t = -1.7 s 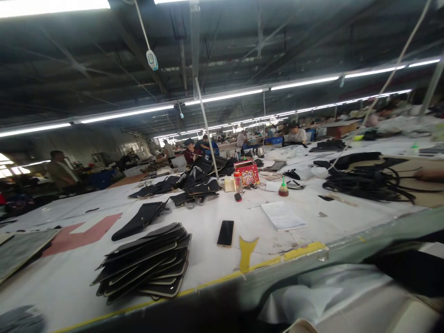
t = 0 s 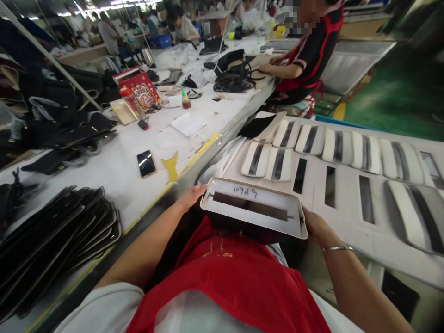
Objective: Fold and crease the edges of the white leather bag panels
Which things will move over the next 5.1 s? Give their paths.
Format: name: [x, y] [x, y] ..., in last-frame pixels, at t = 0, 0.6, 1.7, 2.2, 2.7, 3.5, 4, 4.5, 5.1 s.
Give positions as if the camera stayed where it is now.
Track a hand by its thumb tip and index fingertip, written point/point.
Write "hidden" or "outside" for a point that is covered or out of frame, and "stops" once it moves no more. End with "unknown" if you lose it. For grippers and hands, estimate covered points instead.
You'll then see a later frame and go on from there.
black bag shell with white slotted base marked 10989: [254, 209] [244, 205] [252, 209] [253, 208] [253, 210] [252, 207] [244, 207] [249, 207] [247, 210]
left hand: [207, 185]/[208, 193] [220, 181]/[214, 186] [205, 194]/[201, 201] [212, 196]/[201, 203] [208, 195]/[201, 205] [210, 199]/[201, 205] [207, 196]/[199, 204] [266, 194]/[262, 183] [289, 197]/[280, 196]
right hand: [296, 202]/[292, 217] [304, 219]/[303, 224] [302, 224]/[301, 228] [292, 219]/[300, 227] unknown

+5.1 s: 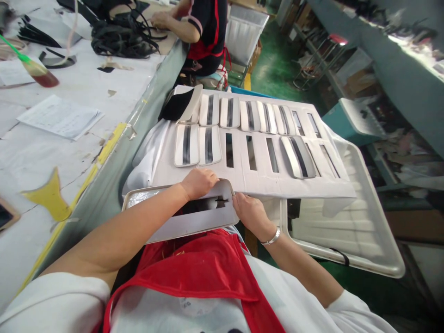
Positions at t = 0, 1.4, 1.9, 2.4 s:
left hand: [219, 181]/[213, 181] [216, 174]/[208, 183] [158, 156]/[163, 170] [129, 204]/[122, 211]

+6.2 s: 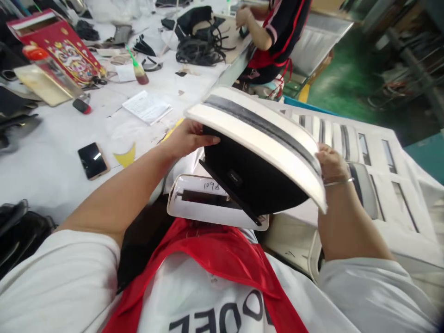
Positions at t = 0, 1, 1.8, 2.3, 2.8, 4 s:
black bag shell with white slotted base marked 10989: [216, 202] [218, 210] [218, 218] [217, 218] [215, 217] [213, 202]
white leather panel with dark stripe and black lining: [262, 131] [236, 180] [218, 198] [212, 197] [211, 198] [208, 190]
left hand: [221, 145]/[220, 134] [180, 191]/[187, 190] [173, 192]/[166, 180] [176, 196]/[172, 182] [175, 196]/[174, 182] [167, 195]/[169, 191]
right hand: [309, 147]/[298, 156] [273, 177]/[264, 171] [247, 188]/[238, 180] [220, 191]/[211, 175] [214, 193]/[208, 178] [179, 201]/[172, 193]

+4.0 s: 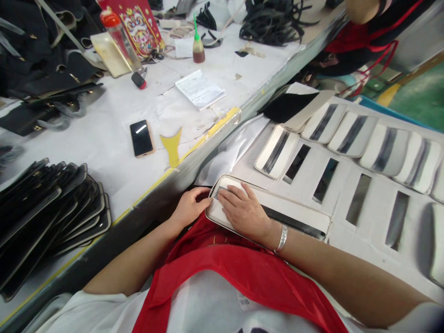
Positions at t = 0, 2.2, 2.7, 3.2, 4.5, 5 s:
black bag shell with white slotted base marked 10989: [266, 225] [272, 225] [273, 228] [273, 229] [272, 227] [263, 236]
right hand: [224, 209]/[217, 197] [226, 209]/[218, 198] [227, 210]/[219, 198] [227, 210]/[219, 199] [226, 211]/[218, 197] [294, 200]/[292, 189]

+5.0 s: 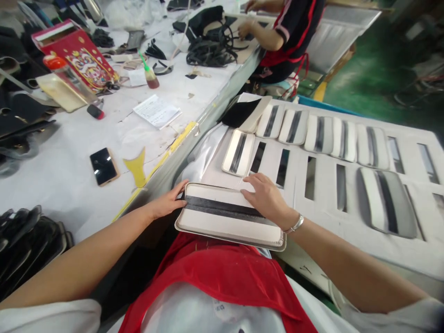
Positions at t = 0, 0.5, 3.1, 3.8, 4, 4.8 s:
black bag shell with white slotted base marked 10989: [230, 229] [230, 230] [224, 215] [221, 213] [228, 217] [221, 215]
white leather panel with dark stripe and black lining: [232, 212] [232, 212] [223, 209] [220, 209] [227, 211] [221, 210]
left hand: [190, 202]/[190, 180] [187, 198]/[196, 177] [265, 243]/[276, 222] stops
right hand: [245, 191]/[243, 182] [246, 194]/[243, 181] [278, 209]/[268, 214] [283, 225]/[288, 240] [288, 226]/[291, 237] [288, 226]/[291, 237]

